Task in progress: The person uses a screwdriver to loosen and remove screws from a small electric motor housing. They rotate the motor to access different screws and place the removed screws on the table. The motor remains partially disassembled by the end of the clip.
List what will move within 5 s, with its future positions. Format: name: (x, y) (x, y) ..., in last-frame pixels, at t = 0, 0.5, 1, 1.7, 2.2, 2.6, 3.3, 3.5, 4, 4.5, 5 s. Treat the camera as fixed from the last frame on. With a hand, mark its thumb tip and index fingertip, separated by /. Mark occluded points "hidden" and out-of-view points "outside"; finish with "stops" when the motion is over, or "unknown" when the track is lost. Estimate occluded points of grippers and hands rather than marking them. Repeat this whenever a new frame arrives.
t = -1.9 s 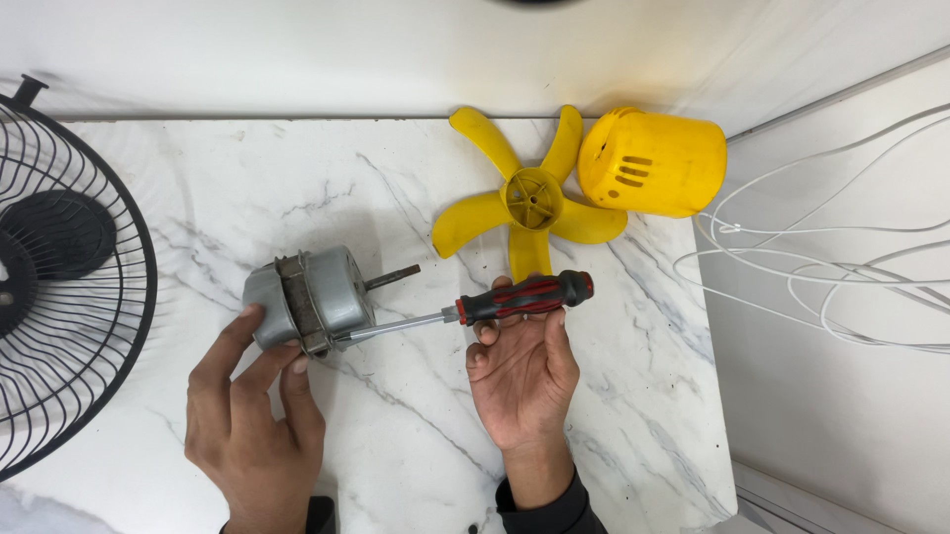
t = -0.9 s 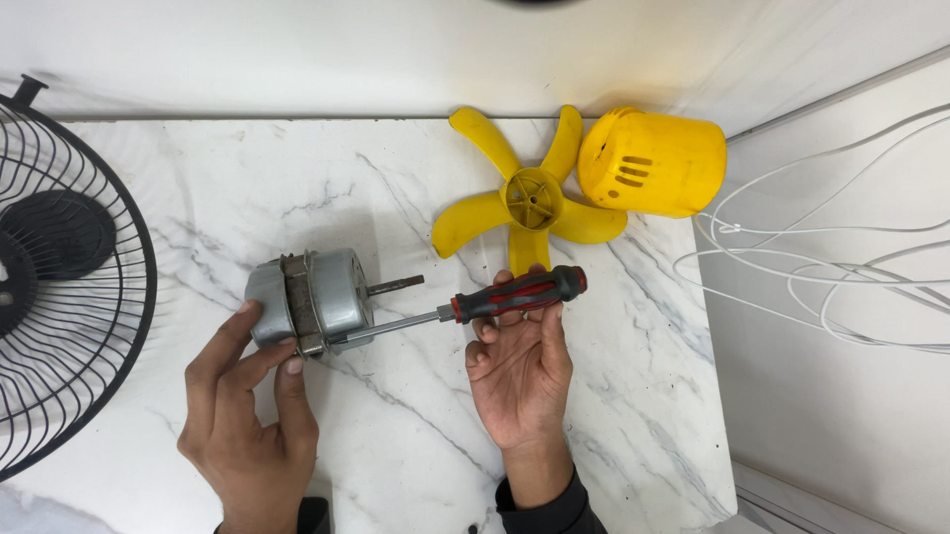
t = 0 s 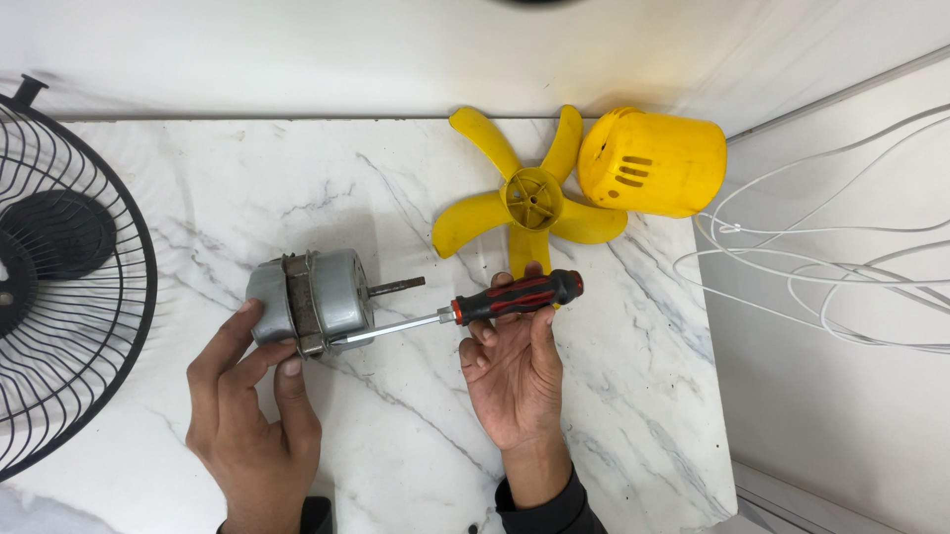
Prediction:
gray metal electric motor: (309, 300) (310, 298) (311, 297) (312, 295) (341, 273) stops
red and black screwdriver: (471, 309) (474, 313) (474, 306) (474, 303) (493, 291) (497, 288) (491, 280) stops
left hand: (290, 351)/(276, 348) (295, 351)/(273, 345) (297, 350)/(274, 344) (297, 345)/(282, 339) (317, 320)/(313, 310) stops
right hand: (550, 313)/(532, 266) (561, 315)/(519, 289) (561, 309)/(511, 274) (558, 307)/(521, 281) (578, 301)/(550, 264) (584, 296)/(554, 254) (577, 282)/(549, 245) (576, 282)/(548, 241) (571, 280)/(546, 248) stops

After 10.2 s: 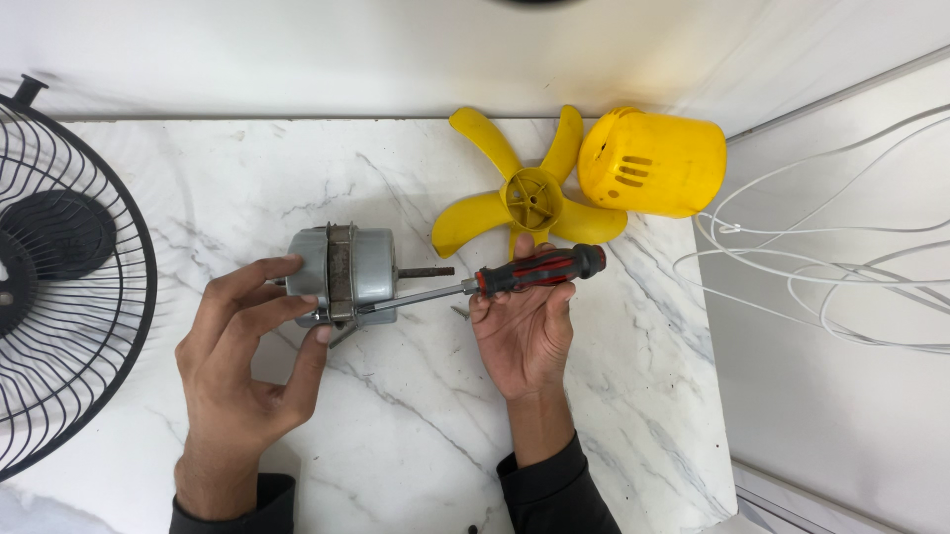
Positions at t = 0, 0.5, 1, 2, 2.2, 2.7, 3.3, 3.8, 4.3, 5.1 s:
red and black screwdriver: (490, 280) (489, 278) (490, 279) (513, 268) (513, 259) (482, 232) (448, 254) (416, 267) stops
left hand: (324, 323)/(306, 306) (316, 313)/(306, 302) (315, 315)/(311, 307) (319, 323)/(307, 311) (328, 323)/(313, 300) (329, 318)/(317, 305) (324, 319)/(321, 304) (331, 321)/(319, 306) (332, 320)/(320, 304) (333, 323)/(327, 311)
right hand: (569, 286)/(548, 248) (563, 282)/(549, 234) (569, 288)/(548, 248) (591, 277)/(571, 240) (590, 279)/(567, 243) (523, 280)/(535, 251) (449, 295)/(454, 273) (424, 315)/(434, 292) (368, 341)/(373, 303) (365, 335)/(374, 317)

